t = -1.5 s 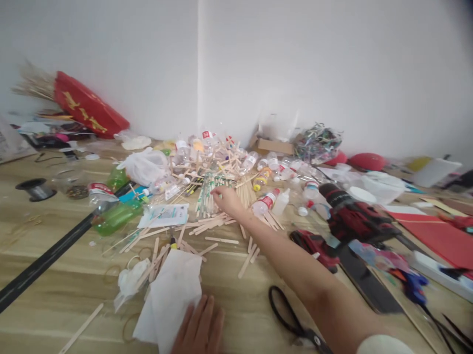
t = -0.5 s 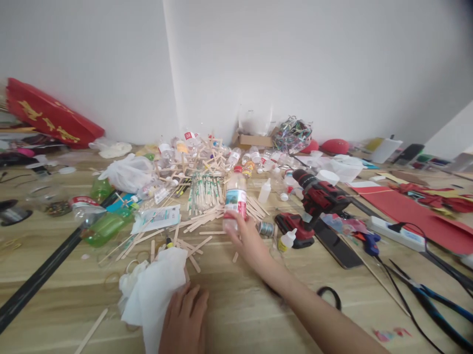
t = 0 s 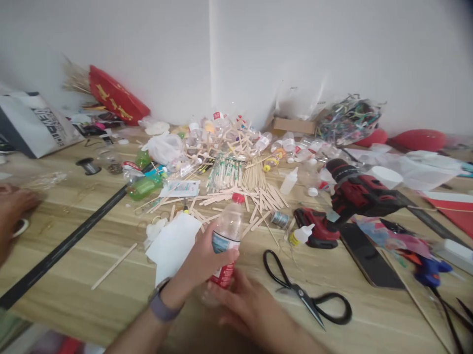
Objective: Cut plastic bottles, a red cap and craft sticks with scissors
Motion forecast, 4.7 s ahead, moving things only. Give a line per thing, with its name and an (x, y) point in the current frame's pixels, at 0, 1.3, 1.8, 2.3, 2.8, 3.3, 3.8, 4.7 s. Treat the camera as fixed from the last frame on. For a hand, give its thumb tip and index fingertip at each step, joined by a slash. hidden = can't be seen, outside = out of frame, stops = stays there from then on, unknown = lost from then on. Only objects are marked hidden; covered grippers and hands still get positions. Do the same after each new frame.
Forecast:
clear plastic water bottle: (224, 251) (222, 298) (229, 248) (231, 253) (230, 276) (206, 299) (208, 298) (218, 281)
red bottle cap: (238, 199) (275, 259) (266, 247) (261, 235) stops
black-handled scissors: (302, 294) (302, 294) (302, 294) (302, 294) (302, 294) (286, 278) (295, 278) (243, 252)
red and white bottle label: (223, 258) (214, 301) (228, 252) (230, 259) (227, 280) (203, 303) (204, 304) (217, 289)
left hand: (230, 245)/(222, 222) (234, 317)/(245, 286) (238, 241)/(235, 238) (239, 246)/(237, 241) (237, 272)/(248, 245) (238, 249)/(243, 259) (233, 243)/(241, 254) (222, 224)/(230, 230)
right hand: (222, 316)/(206, 281) (277, 249)/(269, 256) (259, 248)/(262, 243) (259, 238)/(256, 232) (256, 236)/(255, 225) (283, 281)/(282, 275) (284, 286)/(292, 287) (238, 260)/(235, 251)

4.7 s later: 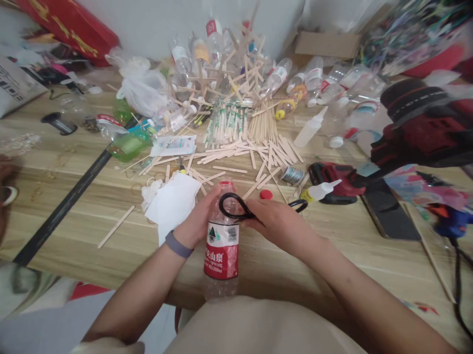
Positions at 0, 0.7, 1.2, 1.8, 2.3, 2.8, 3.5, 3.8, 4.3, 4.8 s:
clear plastic water bottle: (222, 243) (223, 252) (222, 255) (224, 254) (217, 238) (221, 239) (231, 246) stops
black-handled scissors: (251, 214) (251, 227) (256, 235) (255, 231) (259, 223) (251, 237) (260, 237) stops
red and white bottle label: (222, 251) (222, 260) (221, 263) (222, 263) (217, 247) (221, 247) (232, 254) stops
left hand: (225, 185)/(235, 191) (232, 190)/(239, 201) (233, 193)/(239, 200) (237, 196)/(239, 201) (216, 182)/(225, 188) (216, 181)/(223, 187) (220, 186)/(228, 192) stops
right hand: (243, 220)/(241, 212) (233, 240)/(237, 232) (235, 244)/(239, 241) (237, 243)/(240, 242) (251, 227)/(249, 225) (250, 238)/(249, 239) (249, 232)/(245, 225) (250, 238)/(249, 231) (249, 242)/(252, 252) (247, 238)/(251, 249)

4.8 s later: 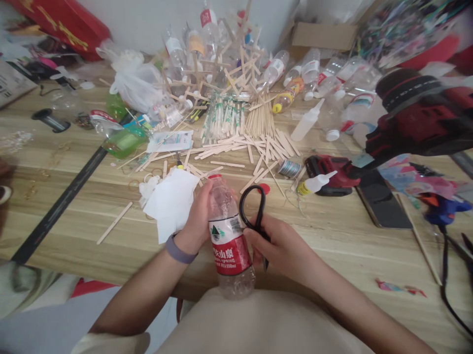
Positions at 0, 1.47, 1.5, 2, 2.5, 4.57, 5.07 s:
clear plastic water bottle: (228, 237) (231, 239) (231, 239) (232, 240) (235, 244) (197, 192) (201, 207)
black-handled scissors: (258, 227) (286, 228) stops
red and white bottle label: (230, 245) (234, 245) (235, 245) (235, 249) (240, 253) (252, 261) (472, 272)
left hand: (215, 180)/(225, 185) (217, 178)/(228, 184) (217, 178)/(228, 184) (221, 183)/(230, 187) (234, 190)/(237, 193) (186, 160)/(183, 160) (193, 168)/(194, 167)
right hand: (245, 230)/(249, 240) (278, 218)/(285, 228) (279, 217)/(286, 226) (241, 222)/(241, 227) (248, 224)/(245, 231) (274, 254)/(273, 264) unknown

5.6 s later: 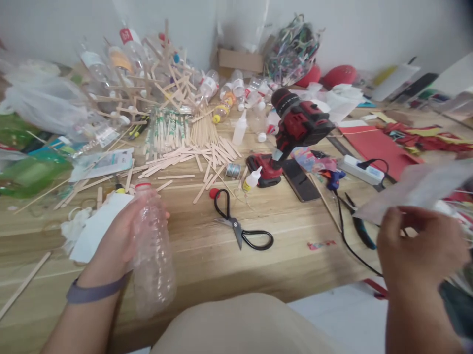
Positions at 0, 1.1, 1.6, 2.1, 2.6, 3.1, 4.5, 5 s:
clear plastic water bottle: (152, 251) (156, 290) (152, 288) (157, 289) (168, 275) (168, 280) (166, 286) (165, 293)
black-handled scissors: (237, 227) (237, 227) (236, 223) (226, 208) (222, 209) (220, 211) (223, 220) (215, 222)
red and white bottle label: (421, 189) (334, 204) stops
left hand: (152, 196)/(157, 195) (189, 239)/(204, 236) (183, 218)/(202, 219) (199, 224)/(208, 228) (196, 210)/(205, 225) (199, 213)/(208, 226) (204, 220)/(205, 229) (207, 224)/(205, 231)
right hand: (385, 208)/(380, 205) (202, 215)/(198, 210) (235, 226)/(244, 227) (221, 214)/(223, 224) (222, 215)/(221, 219) (222, 216)/(222, 223) (227, 229)/(222, 234) (229, 225)/(223, 228)

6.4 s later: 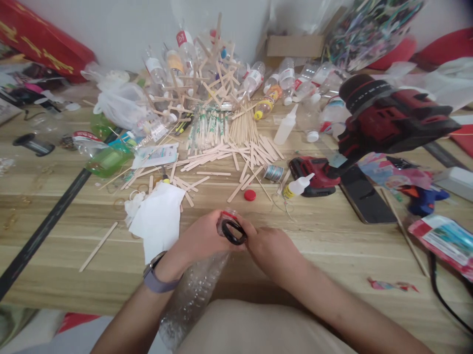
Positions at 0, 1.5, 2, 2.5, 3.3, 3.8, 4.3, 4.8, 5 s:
clear plastic water bottle: (200, 281) (199, 279) (198, 278) (195, 279) (193, 285) (193, 277) (199, 269) (198, 270) (192, 272)
black-handled scissors: (239, 234) (230, 230) (229, 228) (233, 231) (239, 238) (229, 233) (225, 222) (226, 221) (234, 225)
left hand: (243, 245)/(236, 228) (236, 220)/(230, 221) (233, 217)/(228, 221) (235, 220)/(228, 218) (235, 229)/(229, 227) (231, 221)/(225, 220) (231, 210)/(226, 218) (232, 212)/(229, 213) (225, 214)/(226, 211)
right hand: (254, 241)/(237, 218) (244, 233)/(231, 210) (241, 230)/(228, 209) (241, 225)/(224, 208) (247, 231)/(224, 221) (243, 230)/(221, 209) (236, 221)/(222, 203) stops

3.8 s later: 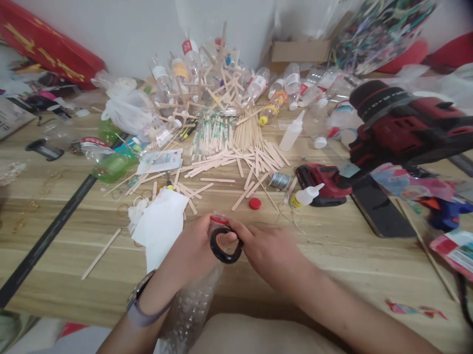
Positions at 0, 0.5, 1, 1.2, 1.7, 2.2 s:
clear plastic water bottle: (195, 293) (202, 285) (201, 286) (194, 288) (193, 295) (193, 295)
black-handled scissors: (234, 244) (229, 231) (230, 230) (238, 236) (242, 239) (237, 245)
left hand: (235, 233)/(229, 230) (236, 221)/(230, 228) (237, 224)/(234, 224) (229, 225)/(231, 221) (232, 231)/(230, 232) (236, 237)/(228, 232)
right hand: (248, 241)/(225, 218) (241, 231)/(226, 211) (239, 227)/(224, 213) (240, 228)/(223, 214) (246, 234)/(223, 223) (247, 238)/(224, 225)

